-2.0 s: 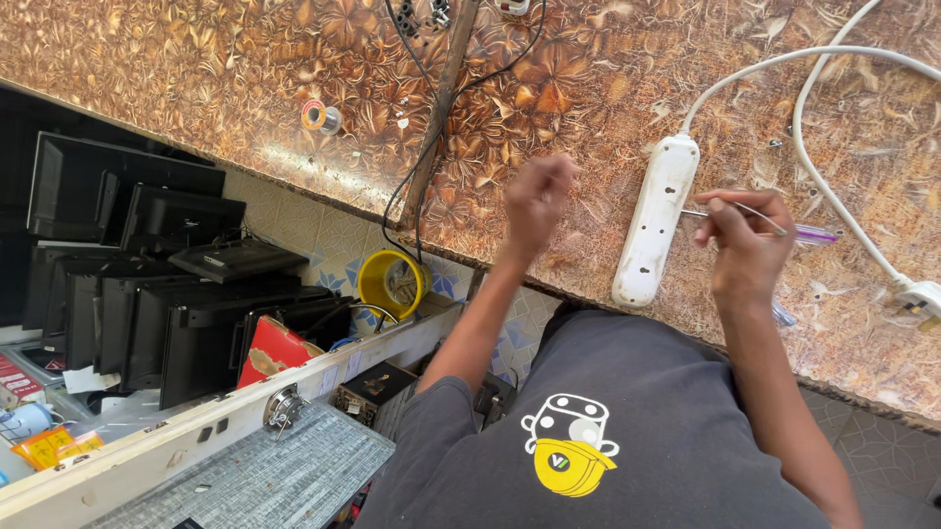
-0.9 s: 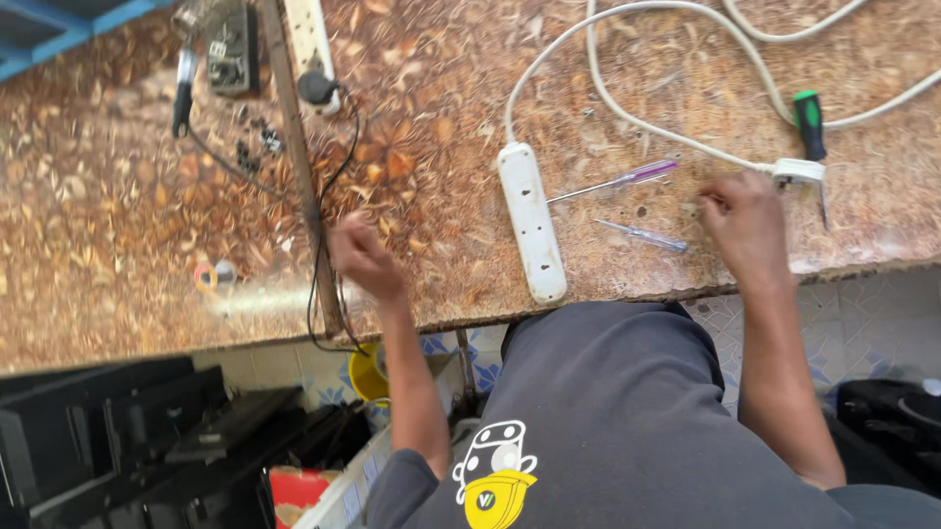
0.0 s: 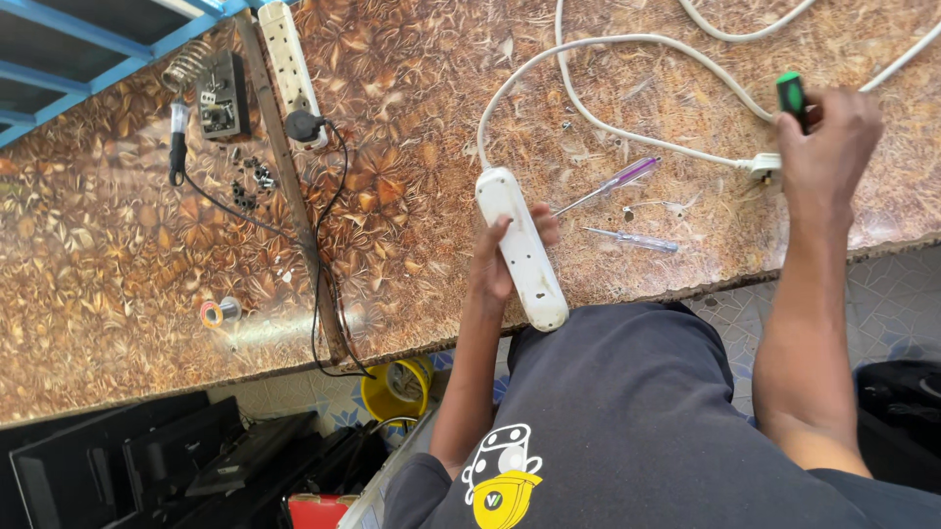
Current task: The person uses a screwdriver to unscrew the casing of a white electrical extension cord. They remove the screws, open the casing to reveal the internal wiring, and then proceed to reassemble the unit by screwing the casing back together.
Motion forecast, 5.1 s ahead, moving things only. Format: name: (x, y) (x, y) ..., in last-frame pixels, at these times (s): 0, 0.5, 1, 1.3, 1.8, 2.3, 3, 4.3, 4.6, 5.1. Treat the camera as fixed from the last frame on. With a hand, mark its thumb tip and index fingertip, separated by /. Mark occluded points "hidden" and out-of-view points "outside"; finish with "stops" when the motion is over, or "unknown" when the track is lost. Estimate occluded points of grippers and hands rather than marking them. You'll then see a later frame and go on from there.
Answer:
green and black screwdriver: (795, 118) (670, 241) (604, 270) (579, 281) (575, 273) (571, 271) (577, 270) (581, 265) (579, 267) (576, 272)
left hand: (505, 217)/(530, 207) (469, 225)/(542, 229) (476, 222)/(547, 228) (478, 219)/(548, 226) (484, 221)/(547, 225) (484, 218)/(543, 222) (485, 220)/(544, 225) (489, 220)/(545, 218) (492, 217)/(551, 220) (490, 218)/(552, 227)
right hand: (785, 115)/(808, 105) (680, 246)/(730, 199) (602, 279)/(623, 259) (576, 291)/(583, 280) (580, 301)/(581, 282) (563, 293)/(603, 283) (621, 281)/(580, 282) (614, 284)/(591, 277) (572, 298)/(575, 269) (591, 295)/(565, 281)

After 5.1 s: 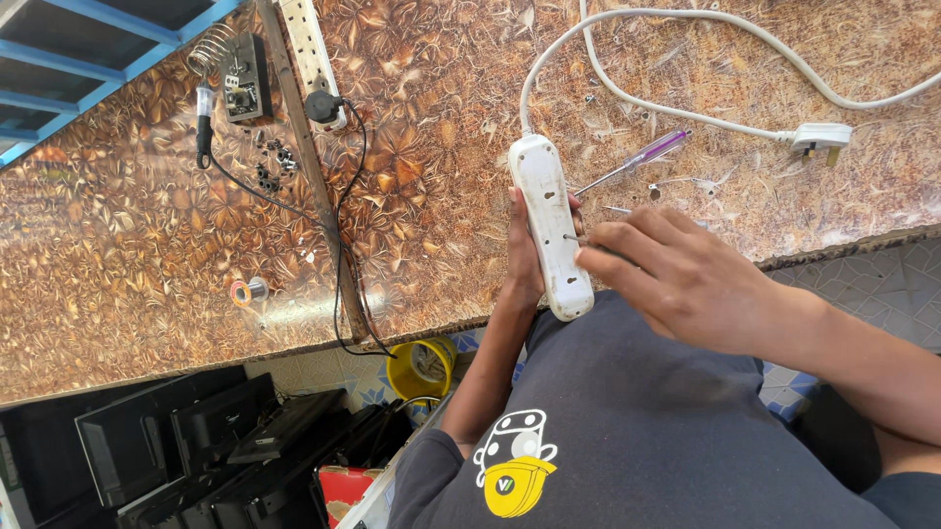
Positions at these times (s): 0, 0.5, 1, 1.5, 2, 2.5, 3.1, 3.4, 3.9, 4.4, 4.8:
green and black screwdriver: (600, 247) (618, 235) (607, 242) (610, 232) (602, 239) (586, 253) (598, 253) (599, 255) (604, 240) (600, 245) (605, 248)
right hand: (615, 271)/(587, 256) (601, 271)/(592, 233) (616, 256)/(603, 225) (627, 252)/(613, 247) (616, 259)/(611, 255) (583, 296)/(584, 255) (602, 283)/(606, 250) (636, 277)/(602, 271) (604, 280)/(597, 248) (610, 262)/(603, 241) (594, 270)/(620, 242)

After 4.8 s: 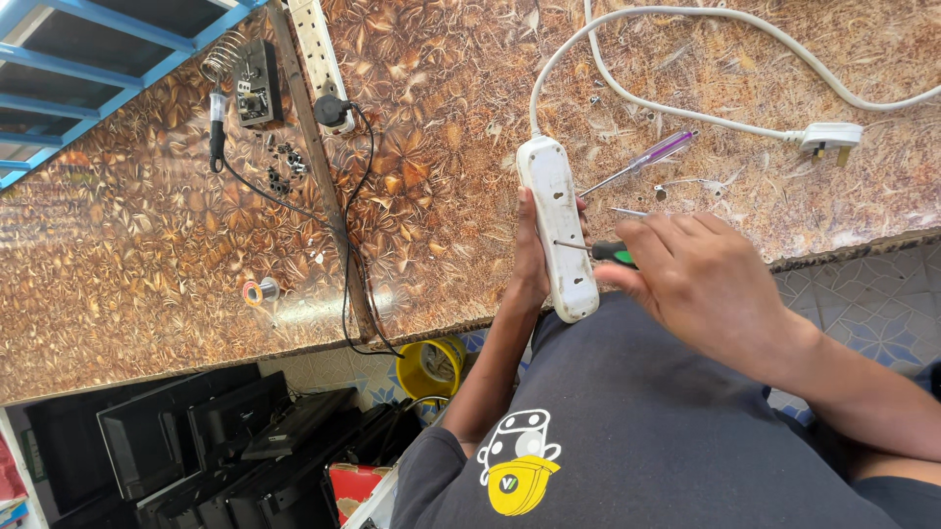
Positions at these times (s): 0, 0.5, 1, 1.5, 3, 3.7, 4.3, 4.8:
white extension power strip: (557, 229) (562, 229) (561, 230) (564, 228) (543, 98) (548, 103) (527, 123) (534, 134)
green and black screwdriver: (606, 251) (603, 251) (608, 255) (615, 247) (747, 172) (748, 173) (750, 177) (757, 173)
left hand: (520, 194)/(583, 203) (526, 192)/(583, 194) (528, 196)/(580, 194) (531, 197)/(587, 200) (574, 78)/(529, 82) (577, 104)/(531, 77) (529, 94)/(542, 104) (544, 104)/(537, 105)
right hand: (595, 272)/(621, 245) (631, 267)/(615, 258) (635, 279)/(598, 266) (616, 264)/(618, 235) (785, 160)/(789, 159) (784, 162)/(791, 160) (789, 164)/(794, 163) (800, 162)/(804, 163)

